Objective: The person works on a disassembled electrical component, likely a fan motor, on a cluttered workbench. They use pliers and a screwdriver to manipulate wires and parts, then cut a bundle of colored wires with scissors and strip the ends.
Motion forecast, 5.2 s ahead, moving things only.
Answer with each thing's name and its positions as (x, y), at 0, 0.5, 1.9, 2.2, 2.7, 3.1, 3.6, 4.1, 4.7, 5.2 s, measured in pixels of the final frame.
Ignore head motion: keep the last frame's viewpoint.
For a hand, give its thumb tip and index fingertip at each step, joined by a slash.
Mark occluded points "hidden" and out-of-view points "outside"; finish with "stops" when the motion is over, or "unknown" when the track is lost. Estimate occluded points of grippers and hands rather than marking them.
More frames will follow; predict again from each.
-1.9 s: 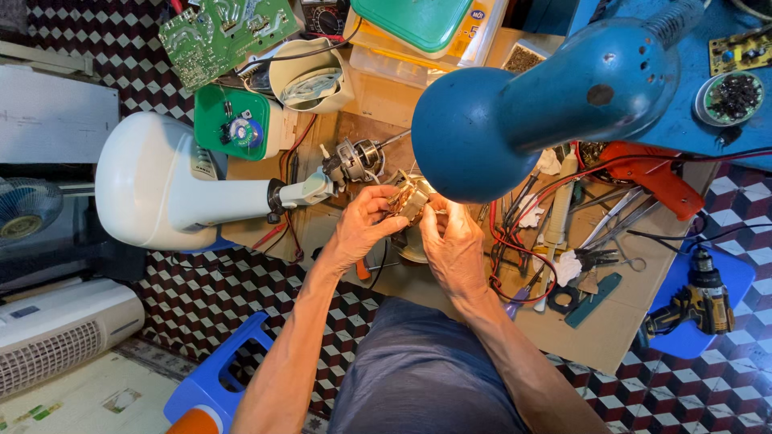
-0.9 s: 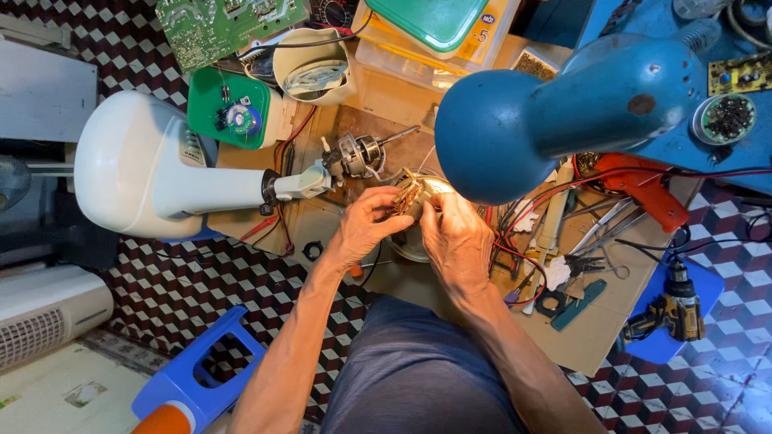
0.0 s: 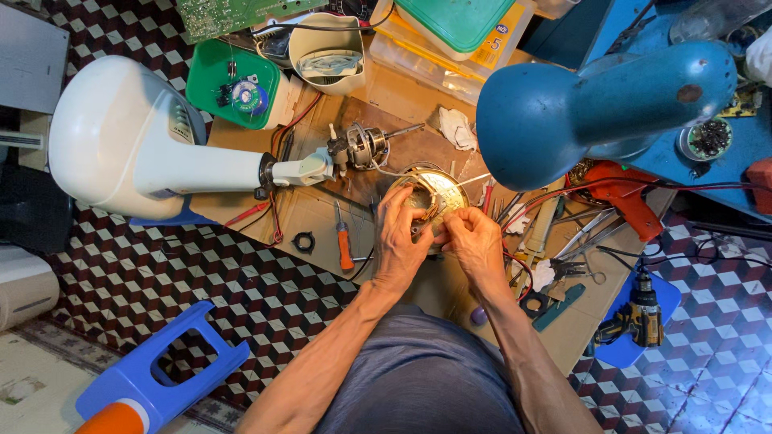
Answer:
left hand: (426, 225)/(420, 214) (425, 229)/(417, 210) (393, 200)/(386, 196) (380, 204)/(374, 199) (378, 224)/(368, 201) (361, 266)/(354, 243) (395, 275)/(403, 262) (396, 255)/(402, 244) (438, 200)/(453, 193) (435, 194)/(456, 194)
right hand: (448, 212)/(444, 221) (447, 211)/(442, 213) (475, 222)/(466, 218) (483, 223)/(471, 219) (463, 248)/(469, 239) (449, 237)/(460, 241) (407, 267)/(422, 262) (421, 253)/(423, 241) (455, 238)/(453, 231) (444, 222)/(450, 222)

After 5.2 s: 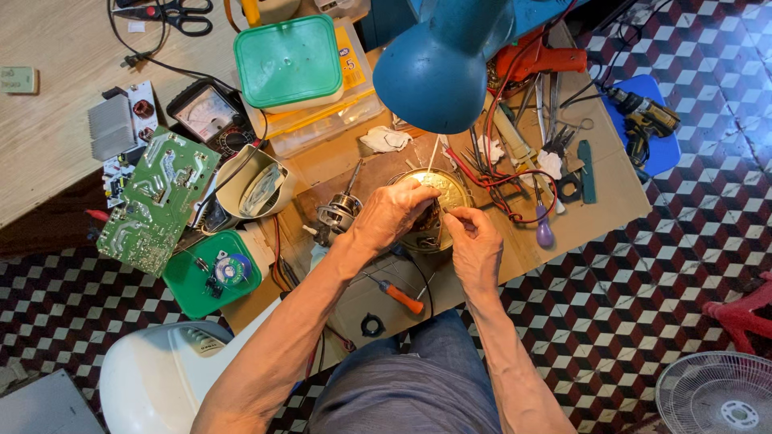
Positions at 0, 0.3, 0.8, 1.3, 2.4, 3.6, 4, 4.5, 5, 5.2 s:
left hand: (424, 207)/(436, 192) (420, 206)/(433, 191) (427, 200)/(432, 190) (426, 199)/(430, 189) (424, 198)/(425, 190) stops
right hand: (448, 216)/(451, 212) (445, 215)/(447, 213) (443, 213)/(445, 212) (439, 212)/(442, 207) (436, 211)/(439, 210) stops

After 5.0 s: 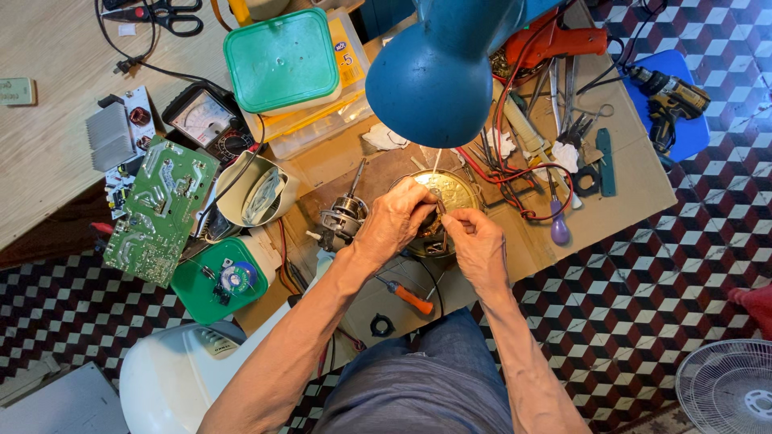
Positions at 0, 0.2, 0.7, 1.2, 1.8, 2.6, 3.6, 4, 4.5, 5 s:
left hand: (431, 207)/(430, 200) (432, 208)/(431, 200) (429, 208)/(430, 199) (383, 227)/(386, 217) (440, 271)/(432, 268) (441, 322)/(434, 317) (421, 296)/(413, 300) (438, 266)/(435, 269) (420, 280)/(415, 274) (402, 260)/(405, 243)
right hand: (446, 218)/(446, 217) (447, 218)/(448, 218) (460, 215)/(453, 213) (491, 236)/(484, 232) (524, 199)/(517, 201) (503, 228)/(493, 212) (531, 246)/(522, 229) (534, 251)/(525, 234) (525, 214)/(516, 206) (500, 195)/(490, 197)

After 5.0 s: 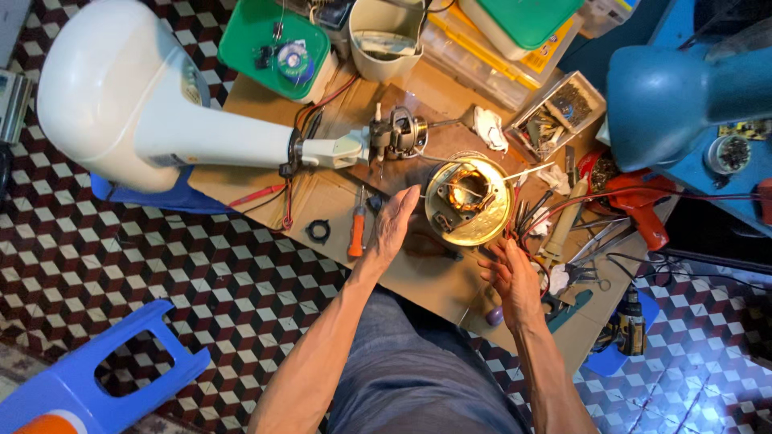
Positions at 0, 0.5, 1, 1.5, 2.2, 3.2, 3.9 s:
round tin can with gold lid: (468, 201) (474, 177) (476, 161) (494, 152) (513, 155) (526, 161) (526, 161)
left hand: (410, 196)/(418, 192) (430, 173)/(432, 169) (426, 170)/(433, 174) (432, 167)/(445, 173) (433, 167)/(437, 168) (466, 223)/(453, 210) (464, 226)/(463, 217)
right hand: (513, 247)/(499, 242) (500, 215)/(492, 206) (515, 187)/(511, 184) (538, 187)/(506, 176) (574, 283)/(537, 268) (484, 294)/(474, 288) (461, 284)/(452, 282)

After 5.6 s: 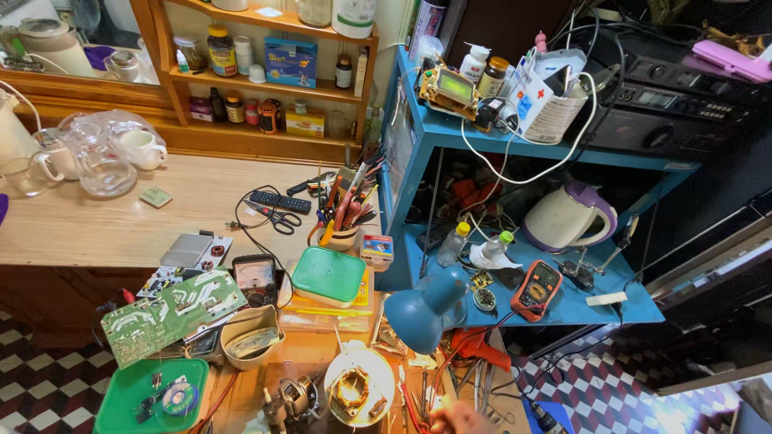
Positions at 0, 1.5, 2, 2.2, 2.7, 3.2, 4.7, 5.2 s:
left hand: (366, 418)/(373, 416) outside outside outside outside outside outside outside
right hand: (446, 396)/(434, 409) (593, 323)/(586, 316) outside outside outside outside outside outside

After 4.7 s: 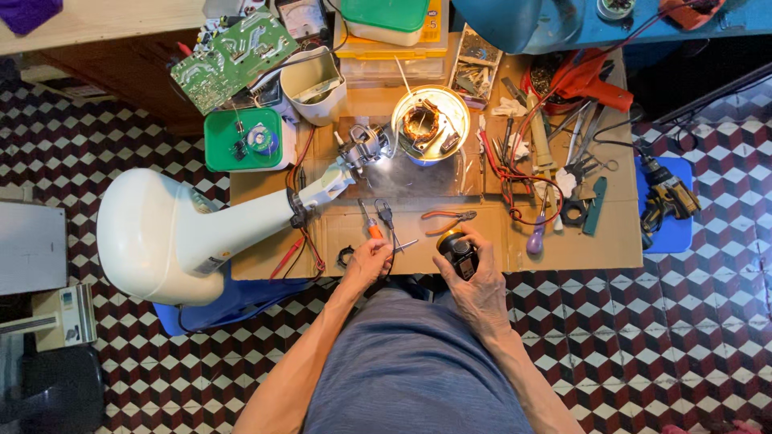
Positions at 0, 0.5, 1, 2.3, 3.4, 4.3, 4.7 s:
black and gold LED headlamp: (457, 251) (500, 264) (543, 254) (506, 119) (468, 95) (482, 92) (474, 109)
crumpled white tissue: (422, 78) (422, 78) (422, 78) (422, 78) (423, 117) (370, 107) (370, 107)
left hand: (389, 246)/(390, 246) (405, 237)/(405, 235) (407, 231)/(410, 228) (349, 65)/(361, 82) (410, 119)/(416, 118) (384, 96)/(377, 96) (430, 109)/(435, 107)
right hand: (436, 259)/(465, 235) (479, 265)/(511, 250) (524, 251)/(562, 242) (489, 122)/(500, 121) (461, 89)/(474, 92) (459, 103)/(471, 107) (465, 117)/(478, 120)

